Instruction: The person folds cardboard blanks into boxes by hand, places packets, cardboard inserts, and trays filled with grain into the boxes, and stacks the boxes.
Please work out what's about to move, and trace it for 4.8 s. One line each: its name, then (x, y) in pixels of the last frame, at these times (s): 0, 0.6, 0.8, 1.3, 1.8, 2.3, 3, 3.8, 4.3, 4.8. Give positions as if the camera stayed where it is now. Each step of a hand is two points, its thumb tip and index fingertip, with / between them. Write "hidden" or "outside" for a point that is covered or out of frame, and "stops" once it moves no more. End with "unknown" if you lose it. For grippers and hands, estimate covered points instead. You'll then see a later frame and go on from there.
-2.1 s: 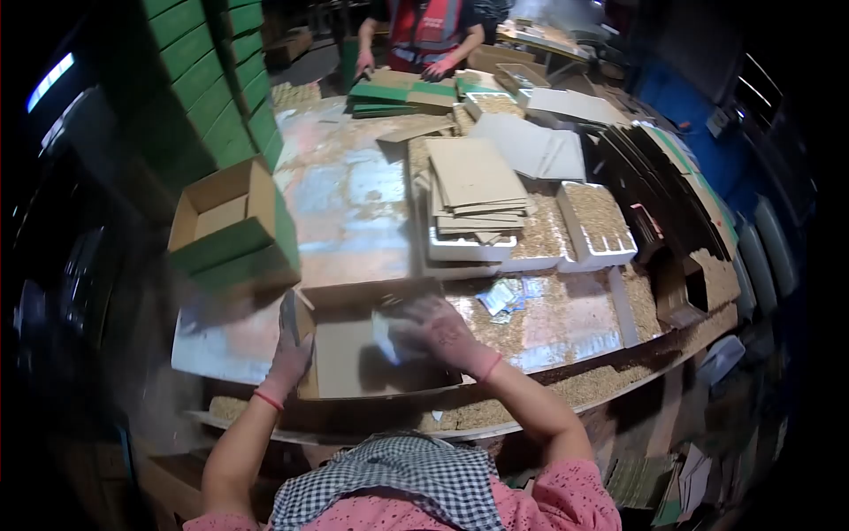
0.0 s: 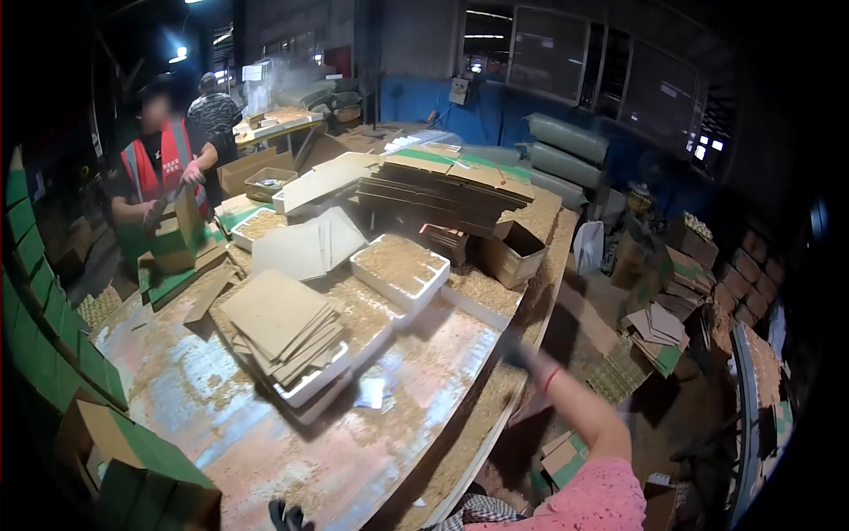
bundle of flat box blanks: (444, 186) (464, 178) (459, 175) (443, 190) (397, 335) outside (360, 496) (416, 482) (332, 489) (352, 477)
white plastic strap: hidden (447, 157) (447, 157) (438, 166) (322, 308) (320, 297) stops
left hand: (289, 515)/(276, 504) (356, 170)/(358, 181) (345, 160)/(362, 174) (359, 213)/(354, 187) (394, 499)/(371, 492) outside (462, 440)/(459, 437) (542, 399)/(525, 395) outside (255, 519)/(281, 508)
right hand: (511, 338)/(500, 349) (505, 229)/(491, 224) (503, 226)/(488, 218) (503, 231)/(490, 225) (447, 321)/(433, 324) (362, 501)/(349, 502) (460, 260)/(443, 246) (505, 470)/(483, 484) (448, 390)/(440, 399) (400, 379)/(385, 393)

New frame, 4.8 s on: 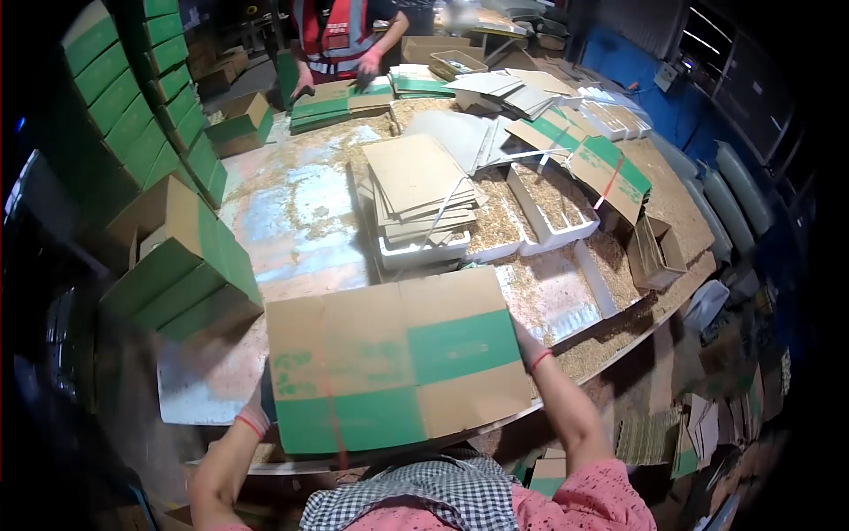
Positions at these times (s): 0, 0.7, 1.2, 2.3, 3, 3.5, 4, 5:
bundle of flat box blanks: (395, 361) (473, 336) stops
green and brown cardboard box: hidden (425, 311) (402, 357) (414, 359) (375, 350) (368, 344) (388, 310) (394, 300)
white foam tray of grain: (550, 206) (550, 206) (550, 206) (550, 206) (550, 206) (560, 226) (563, 247) (389, 336)
white plastic strap: (471, 179) (471, 179) (471, 179) (471, 179) (471, 179) (471, 179) (477, 175) (488, 167)
left hand: (276, 350)/(308, 352) (345, 405)/(294, 322) (328, 423)/(302, 380) (437, 352)/(423, 267) (281, 357)/(281, 341) (282, 344)/(286, 321) (298, 274)/(313, 226) (317, 228)/(303, 192)
right hand: (501, 297)/(477, 303) (554, 217)/(572, 155) (501, 276)/(521, 190) (514, 273)/(510, 232) (546, 238)/(543, 209) (586, 245)/(596, 237) (650, 276)/(644, 206) (541, 156)/(535, 141)

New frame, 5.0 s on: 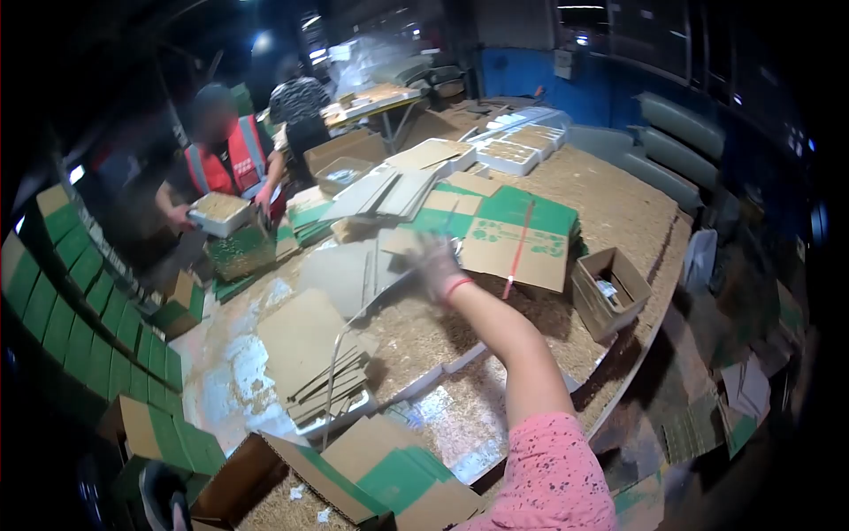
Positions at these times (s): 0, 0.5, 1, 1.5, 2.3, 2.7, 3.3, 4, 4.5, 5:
green and brown cardboard box: (285, 494) (284, 528) (284, 528) (284, 528) (284, 528) (279, 525) (277, 527) outside outside (119, 383)
white foam tray of grain: (292, 511) (292, 511) (292, 511) (292, 511) (292, 511) (291, 528) (298, 526) hidden hidden hidden
small colorful packet: hidden hidden (463, 427) (441, 402) (285, 525) (277, 522) (279, 523) hidden hidden hidden
tan cardboard insert: hidden hidden hidden (308, 344) (308, 344) (308, 344) (295, 341) (267, 514) (293, 529) (160, 357)
white plastic strap: (385, 292) (444, 346) (473, 397) (505, 450) (554, 420) (576, 471) hidden hidden hidden hidden
left hand: (172, 486)/(156, 463) outside outside (341, 453)/(336, 403) outside outside/(186, 512) outside/(202, 519) (191, 514)/(190, 493) outside/(228, 521) (122, 503)/(120, 490)
right hand: (419, 269)/(409, 253) (553, 482)/(549, 475) (462, 424)/(459, 419) (459, 406)/(454, 406) (429, 440)/(429, 430) (585, 502)/(586, 484) (264, 381)/(287, 343) outside (314, 512)/(297, 480) (169, 380)/(168, 372)

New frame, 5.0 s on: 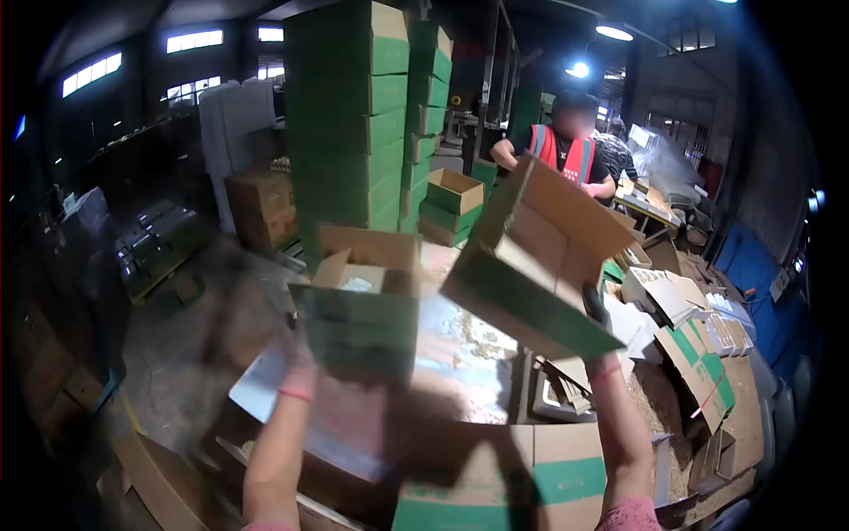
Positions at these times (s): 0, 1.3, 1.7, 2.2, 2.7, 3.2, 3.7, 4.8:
green and brown cardboard box: (544, 259) (358, 240) stops
green and brown cardboard box: hidden (550, 430) (580, 455) (553, 457) (518, 448) (557, 460) (545, 442) (573, 438)
white foam tray of grain: hidden hidden hidden hidden hidden hidden (637, 404) (695, 414)
left hand: (323, 315)/(337, 304) (531, 459)/(581, 413) (533, 401)/(524, 366) (599, 503)/(607, 481) (519, 447)/(527, 390) (474, 446)/(485, 413) (520, 425)/(522, 398) (556, 389)/(571, 369)
right hand: (591, 302)/(574, 291) (651, 420)/(661, 385) (664, 489)/(661, 478) (628, 357)/(649, 317) (607, 488)/(593, 466) (647, 460)/(645, 440) (658, 429)/(645, 424) (728, 419)/(714, 410)

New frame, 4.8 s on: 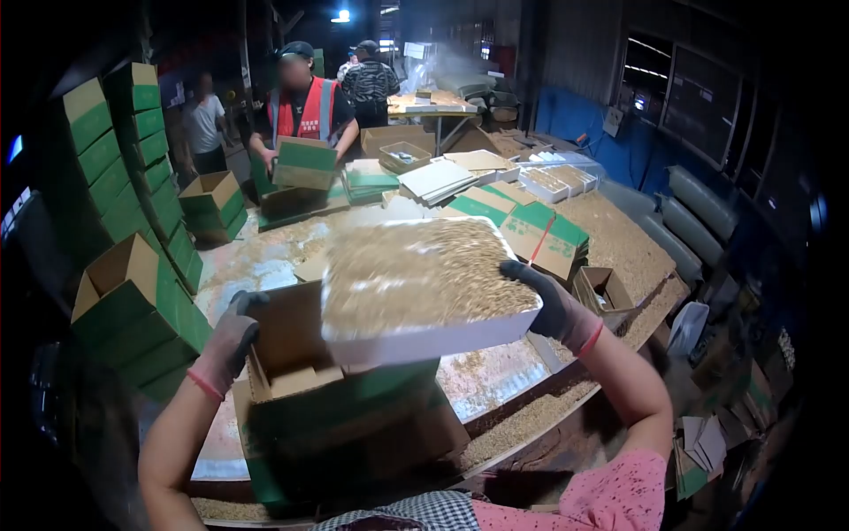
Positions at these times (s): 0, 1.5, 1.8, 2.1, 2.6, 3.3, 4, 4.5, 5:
green and brown cardboard box: (332, 365) (304, 394) (304, 394) (304, 394) (304, 394) (245, 256) (97, 261) stops
green and brown cardboard box: hidden hidden hidden hidden hidden hidden hidden (294, 390) (314, 377)
white foam tray of grain: (427, 288) (362, 343) hidden hidden hidden hidden hidden hidden hidden
small colorful packet: hidden hidden hidden (465, 303) (325, 411) (251, 290) hidden hidden hidden
gray cardboard insert: hidden (350, 249) (314, 405) (322, 382) (292, 404) (223, 294) hidden hidden hidden
left hand: (252, 332)/(266, 306) (297, 292)/(322, 267) (317, 454)/(315, 428) (341, 424)/(342, 389) (206, 430)/(198, 413) (152, 371)/(148, 348) (103, 350)/(88, 345) (231, 403)/(207, 383) (237, 387)/(228, 355)
right hand: (511, 270)/(490, 267) (433, 293)/(436, 298) (418, 346)/(420, 343) (460, 304)/(461, 302) (358, 342)/(341, 317) (306, 256)/(301, 245) (157, 248)/(155, 268) (405, 323)/(409, 298) (361, 357)/(351, 322)

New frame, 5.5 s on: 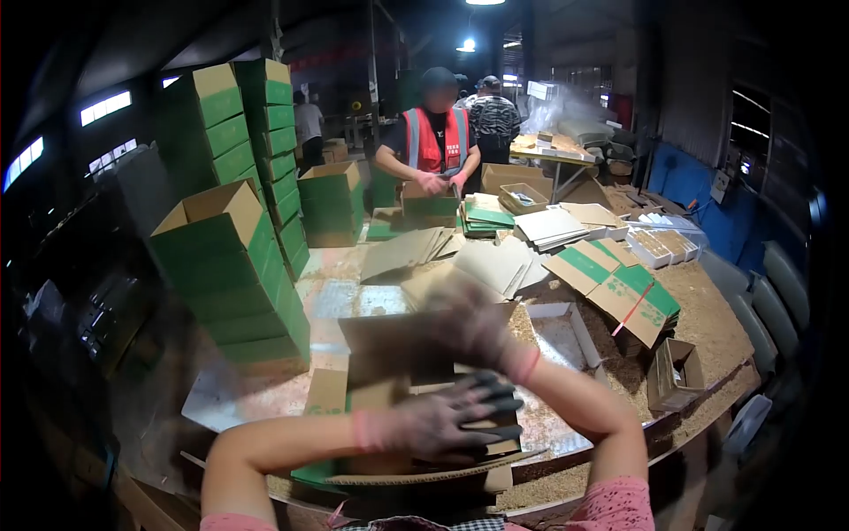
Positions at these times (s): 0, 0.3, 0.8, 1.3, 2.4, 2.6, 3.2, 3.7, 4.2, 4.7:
green and brown cardboard box: (418, 405) (419, 414) (399, 346) (372, 400) (427, 382) (430, 412) (373, 392) (374, 395) (369, 395) (376, 382)
white foam tray of grain: (518, 337) (518, 337) (518, 337) (518, 337) (551, 317) (486, 343) (372, 403) (365, 408) (371, 406) (381, 388)
stack of tan cardboard inserts: (431, 285) (431, 285) (431, 285) (431, 285) (431, 285) (431, 285) (431, 285) (492, 311) hidden hidden
left hand: (476, 458)/(513, 428) (457, 477)/(493, 419) (309, 355)/(322, 337) (293, 375)/(300, 347) (354, 335)/(373, 316) (373, 332)/(400, 307) (299, 369)/(307, 344) (299, 357)/(305, 342) (304, 361)/(311, 343) (309, 356)/(314, 338)
right hand: (434, 337)/(422, 312) (451, 370)/(461, 335) (448, 366)/(447, 327) (552, 344)/(566, 341) (616, 318)/(602, 311) (553, 300)/(539, 299) (425, 294)/(436, 268) (523, 295)/(521, 290) (610, 223)/(625, 209) (480, 282)/(483, 274)

